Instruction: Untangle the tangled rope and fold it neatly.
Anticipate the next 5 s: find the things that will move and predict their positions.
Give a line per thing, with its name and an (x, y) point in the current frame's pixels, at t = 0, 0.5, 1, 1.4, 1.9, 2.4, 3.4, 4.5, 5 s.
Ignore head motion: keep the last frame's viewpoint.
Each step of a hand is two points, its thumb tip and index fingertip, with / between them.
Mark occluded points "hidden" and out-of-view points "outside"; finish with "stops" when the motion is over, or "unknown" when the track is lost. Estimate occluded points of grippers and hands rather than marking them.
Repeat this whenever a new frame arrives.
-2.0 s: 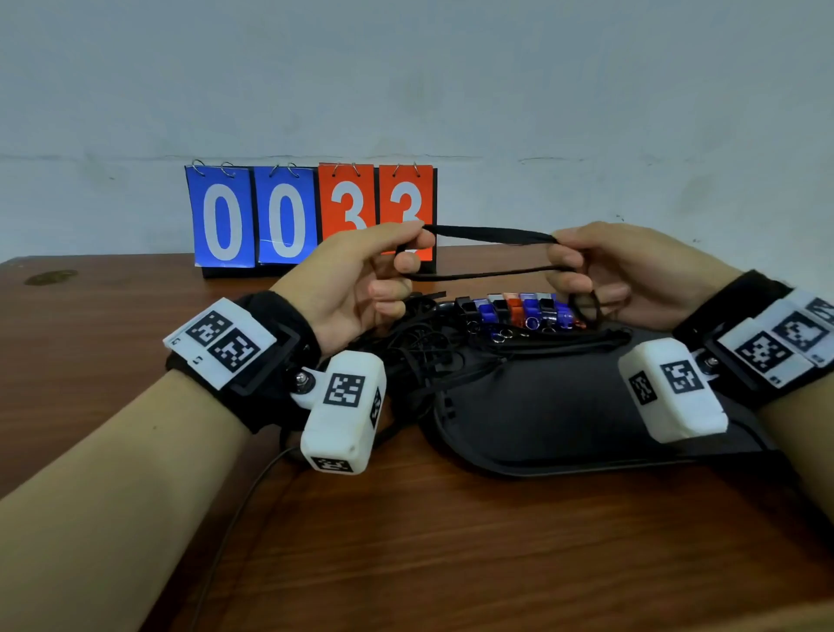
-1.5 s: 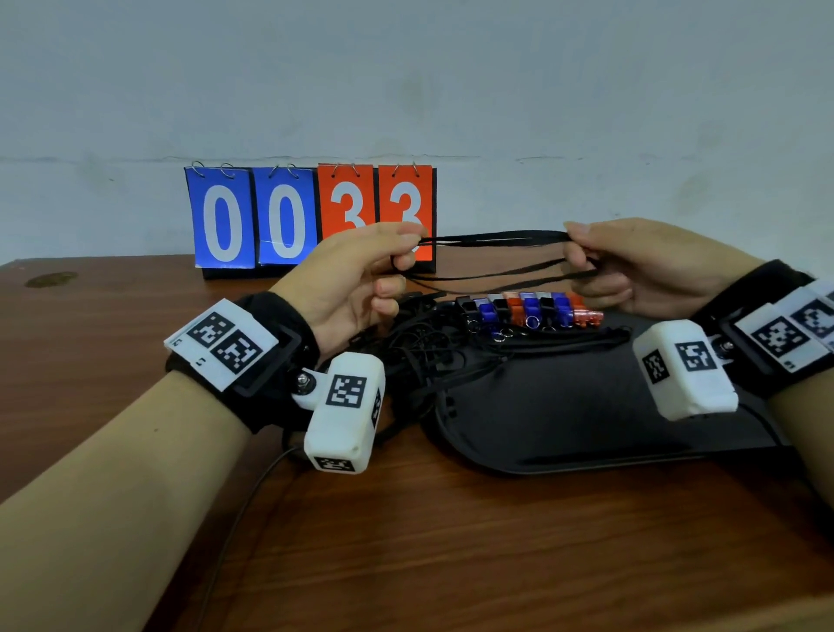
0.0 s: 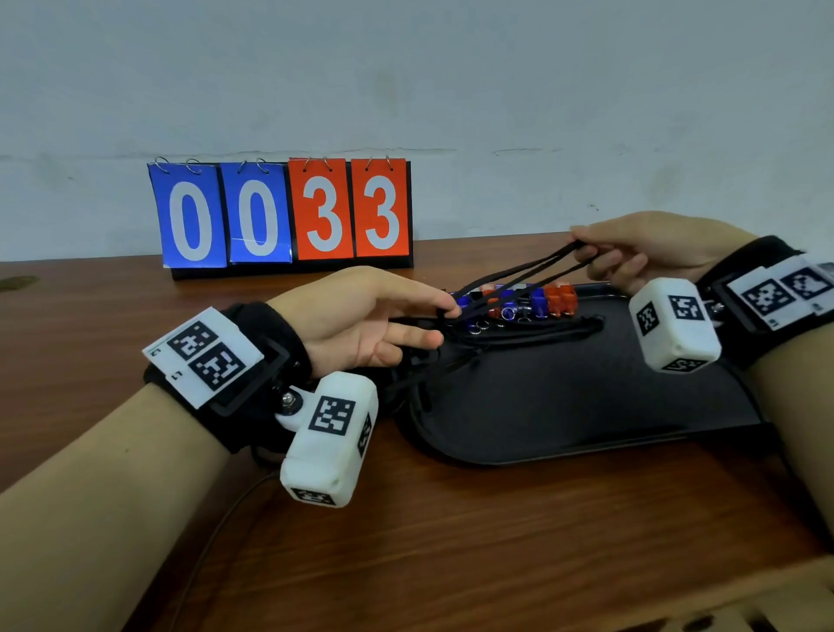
black lanyard cord: (517, 272) (514, 295) (522, 324) (522, 327) (522, 329) hidden hidden hidden hidden
black lanyard cord: hidden hidden hidden hidden hidden hidden (480, 332) (457, 221) (474, 198)
left hand: (438, 300)/(455, 306) (448, 310)/(460, 318) (449, 324)/(459, 328) (445, 313)/(464, 317) (443, 318)/(458, 343) (450, 339)/(462, 366) (459, 335)/(469, 333) (411, 217)/(400, 248) (422, 216)/(398, 254)
right hand: (572, 232)/(584, 244) (567, 272)/(573, 283) (577, 310)/(585, 317) (571, 308)/(581, 317) (540, 268)/(550, 288) (502, 307)/(494, 329) (505, 317)/(505, 335) (498, 280)/(505, 294) (505, 278)/(507, 294)

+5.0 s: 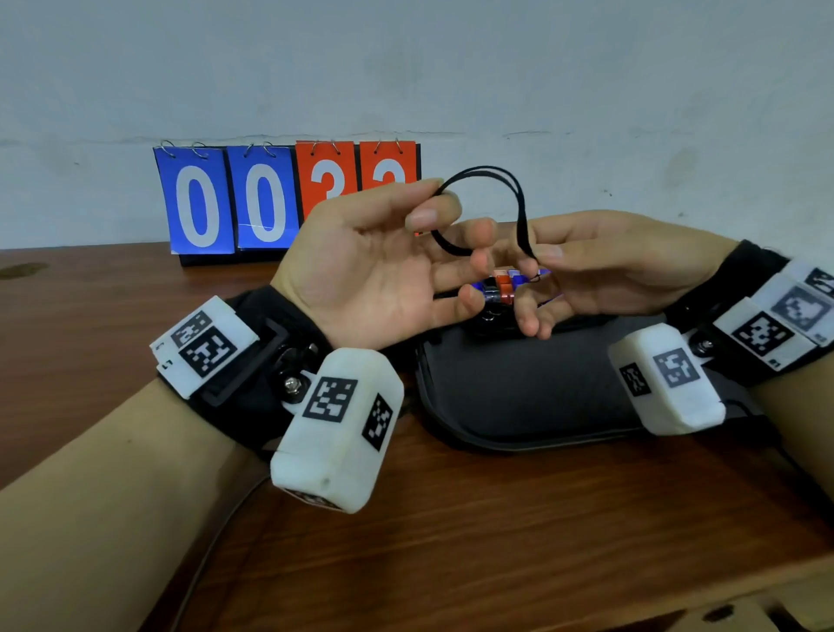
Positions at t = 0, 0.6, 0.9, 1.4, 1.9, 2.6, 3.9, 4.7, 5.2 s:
black lanyard cord: (495, 173) (463, 247) (463, 258) (459, 251) (460, 246) (481, 234) (519, 269) (523, 305) (535, 312)
left hand: (439, 193)/(416, 232) (399, 170)/(397, 201) (400, 187)/(402, 212) (383, 174)/(391, 206) (378, 199)/(386, 199) (401, 221)/(397, 208) (443, 257)/(456, 281) (472, 263)/(462, 291) (444, 263)/(462, 287)
right hand: (526, 259)/(527, 276) (530, 259)/(528, 277) (530, 253)/(530, 271) (531, 239)/(533, 264) (529, 232)/(534, 257) (550, 211)/(539, 231) (579, 240)/(600, 254) (578, 273)/(603, 285) (576, 263)/(583, 284)

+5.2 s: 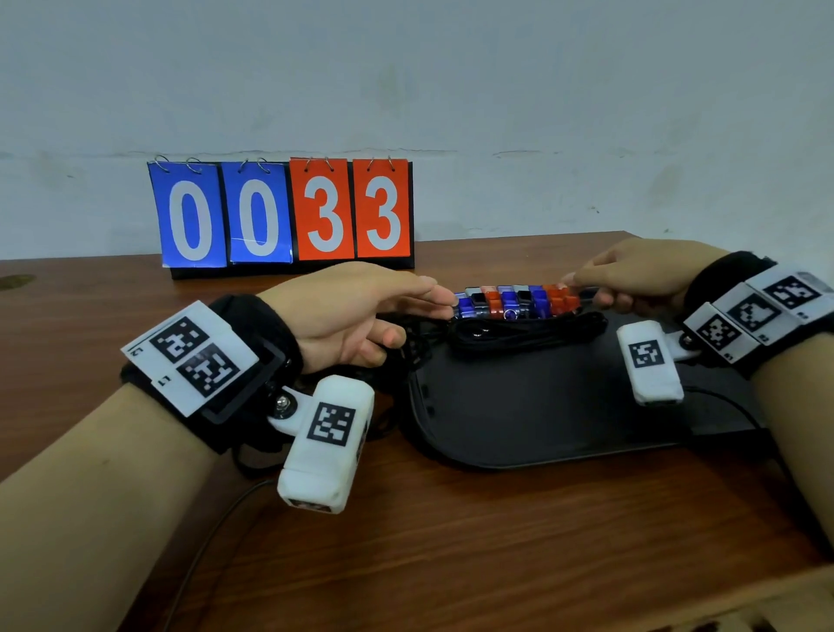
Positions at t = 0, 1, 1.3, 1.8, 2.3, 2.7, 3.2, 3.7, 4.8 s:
black lanyard cord: hidden hidden hidden (425, 350) (423, 323) (448, 301) (474, 291) (487, 272) (445, 256)
left hand: (434, 282)/(451, 305) (419, 340)/(437, 341) (423, 317)/(428, 319) (425, 341)/(413, 372) (429, 306)/(419, 332) (443, 283)/(443, 309) (430, 280)/(428, 298) (464, 286)/(459, 306) (409, 250)/(437, 227)
right hand: (563, 280)/(570, 301) (513, 282)/(505, 306) (514, 285)/(502, 308) (513, 286)/(501, 309) (511, 287)/(498, 304) (503, 296)/(470, 301) (520, 253)/(498, 273) (520, 245)/(501, 257) (513, 269)/(483, 275)

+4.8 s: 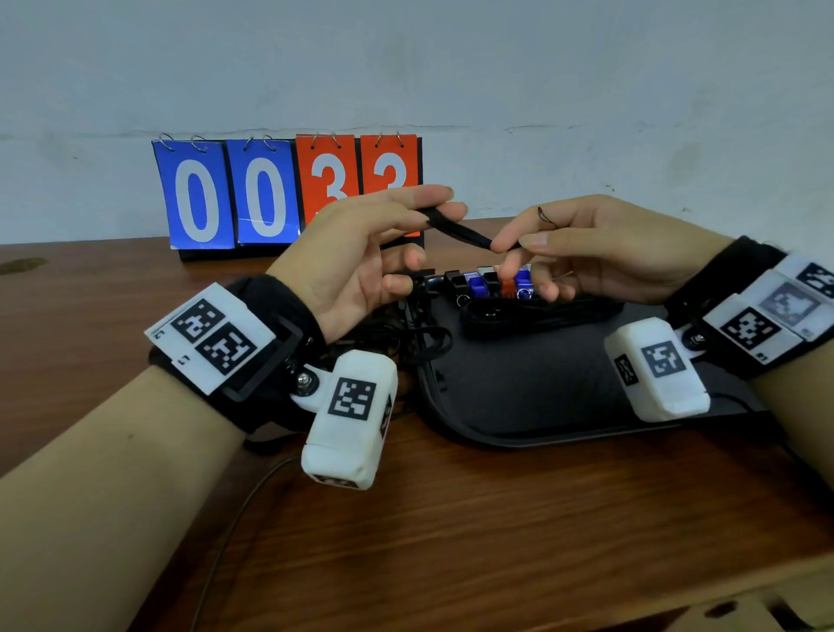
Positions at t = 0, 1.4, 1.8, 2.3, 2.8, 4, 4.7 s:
black lanyard cord: (459, 231) (426, 239) (426, 239) (480, 239) (490, 254) (491, 249) (441, 242)
left hand: (421, 225)/(450, 200) (357, 203)/(374, 176) (373, 199)/(406, 176) (446, 214)/(492, 214) (468, 233)/(510, 228) (458, 228)/(492, 210) (366, 190)/(391, 163)
right hand: (530, 243)/(497, 250) (514, 258)/(511, 293) (515, 255)/(501, 270) (531, 232)/(485, 234) (514, 261)/(482, 252) (520, 287)/(509, 272) (521, 302)/(518, 294)

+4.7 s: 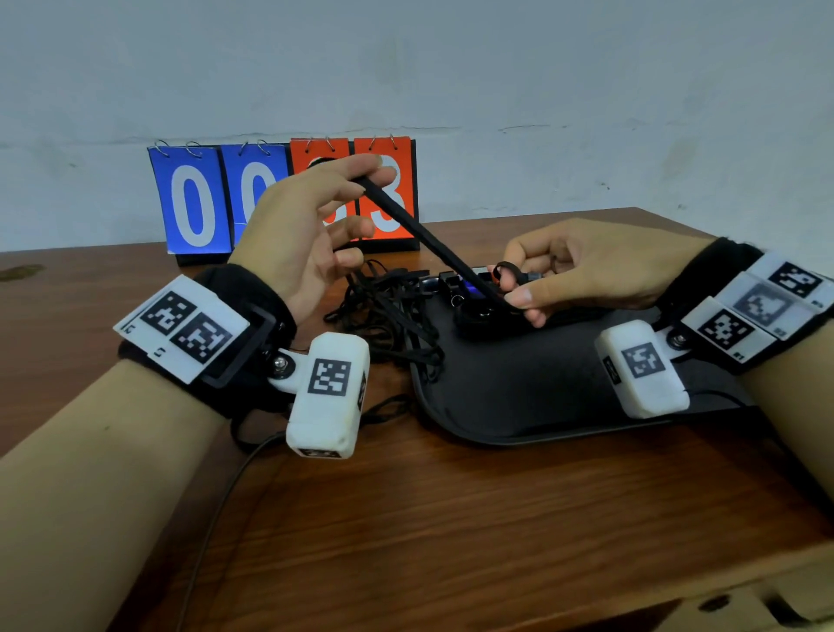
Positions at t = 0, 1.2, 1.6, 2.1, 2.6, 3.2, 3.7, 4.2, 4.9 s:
black lanyard cord: (433, 244) (472, 243) (491, 270) (509, 253) (506, 233) (503, 215) (507, 218) (520, 243) (523, 291)
left hand: (357, 194)/(382, 166) (451, 251)/(441, 235) (469, 272)/(462, 254) (472, 268)/(477, 242) (422, 227)/(437, 218) (415, 229)/(431, 217) (418, 226)/(409, 207) (430, 247)/(455, 260) (446, 284)/(458, 296)
right hand: (513, 302)/(509, 294) (514, 234)/(488, 249) (524, 225)/(491, 250) (530, 225)/(535, 239) (576, 185)/(584, 202) (588, 151)/(586, 170) (591, 156)/(594, 176) (584, 184)/(598, 205) (579, 287)/(603, 297)

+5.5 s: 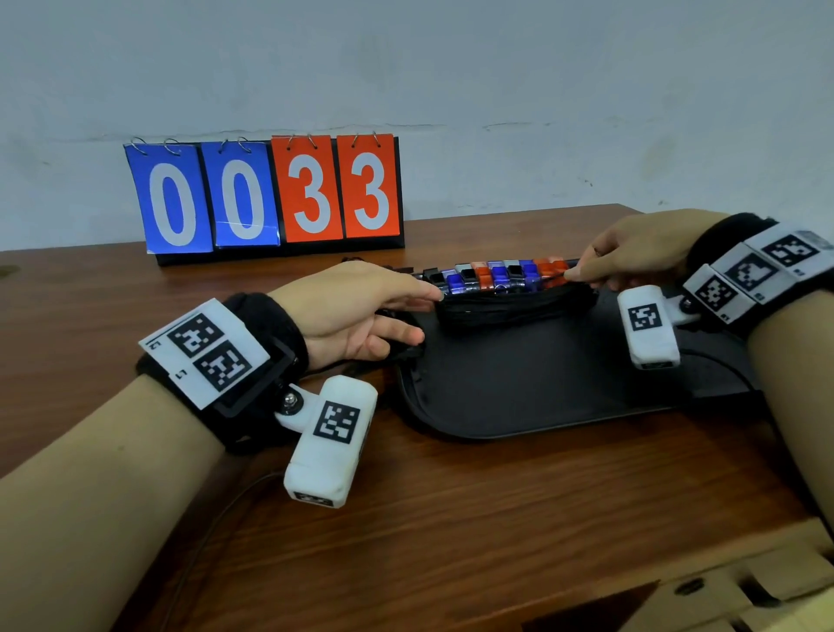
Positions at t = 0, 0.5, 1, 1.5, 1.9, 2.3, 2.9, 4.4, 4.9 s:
black lanyard cord: hidden hidden hidden hidden hidden (393, 293) (374, 280) (327, 225) (349, 256)
left hand: (438, 287)/(446, 295) (391, 259)/(402, 265) (386, 273)/(396, 273) (389, 294)/(389, 297) (400, 301)/(387, 318) (398, 255)/(397, 271) (368, 225)/(381, 252) (260, 192)/(278, 183) (307, 182)/(318, 189)
right hand: (562, 279)/(594, 289) (557, 226)/(568, 249) (467, 186)/(466, 205) (378, 226)/(380, 247) (381, 248)/(385, 270) (378, 240)/(378, 262) (371, 241)/(370, 234) (368, 197)/(388, 251) (375, 215)/(374, 233)

